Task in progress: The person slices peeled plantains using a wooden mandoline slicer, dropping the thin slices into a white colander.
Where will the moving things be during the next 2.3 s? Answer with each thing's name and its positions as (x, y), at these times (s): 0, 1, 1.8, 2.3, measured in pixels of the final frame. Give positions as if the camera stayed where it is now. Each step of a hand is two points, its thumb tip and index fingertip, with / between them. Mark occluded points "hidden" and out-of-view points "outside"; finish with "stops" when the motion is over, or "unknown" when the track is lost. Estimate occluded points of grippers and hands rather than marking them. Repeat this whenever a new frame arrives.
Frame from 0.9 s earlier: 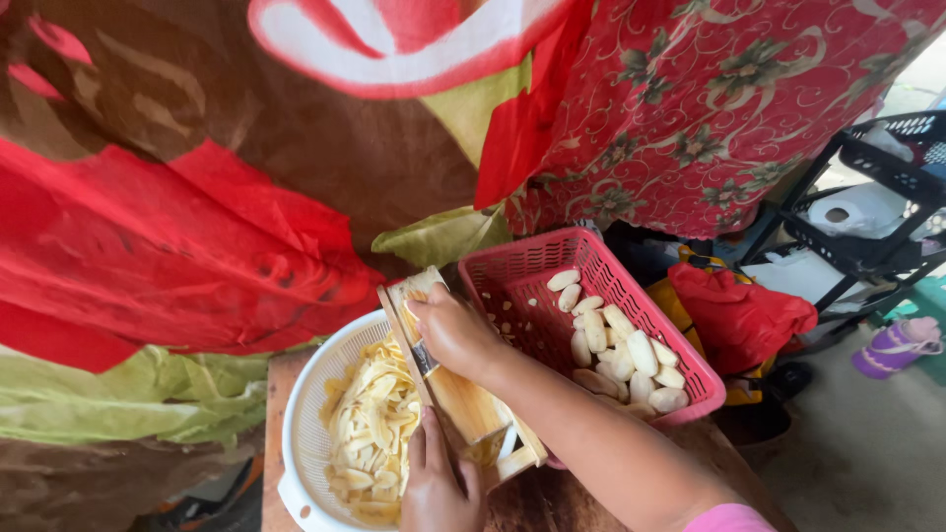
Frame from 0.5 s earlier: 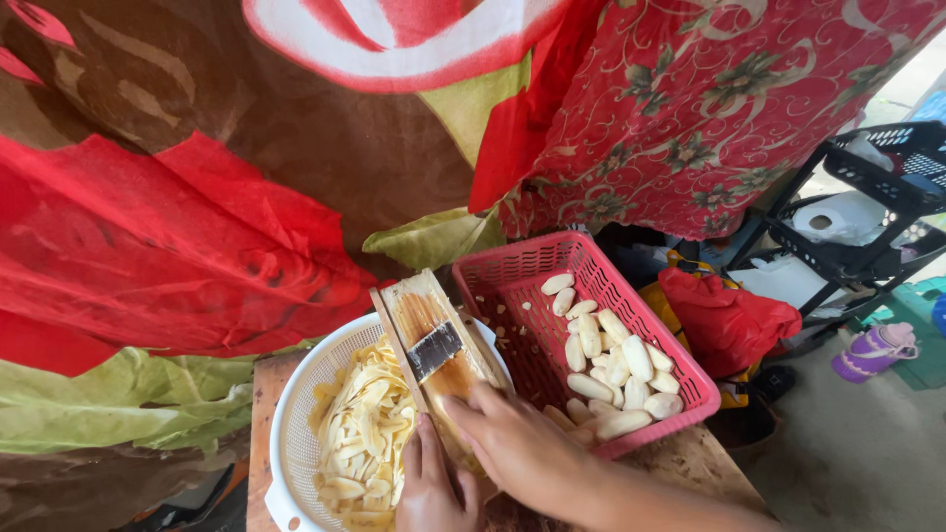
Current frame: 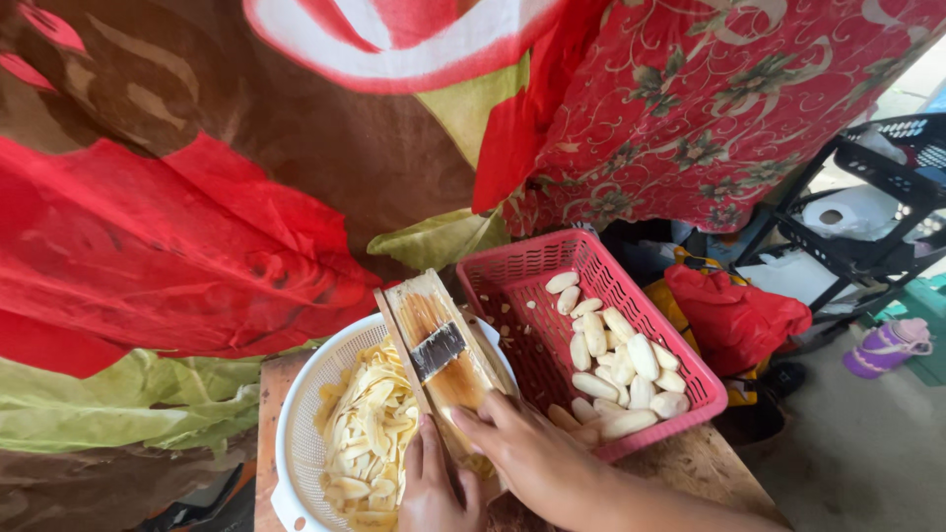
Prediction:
right hand: (487, 443)/(455, 408) (415, 308)/(427, 320) (429, 337)/(410, 309) (447, 352)/(428, 333)

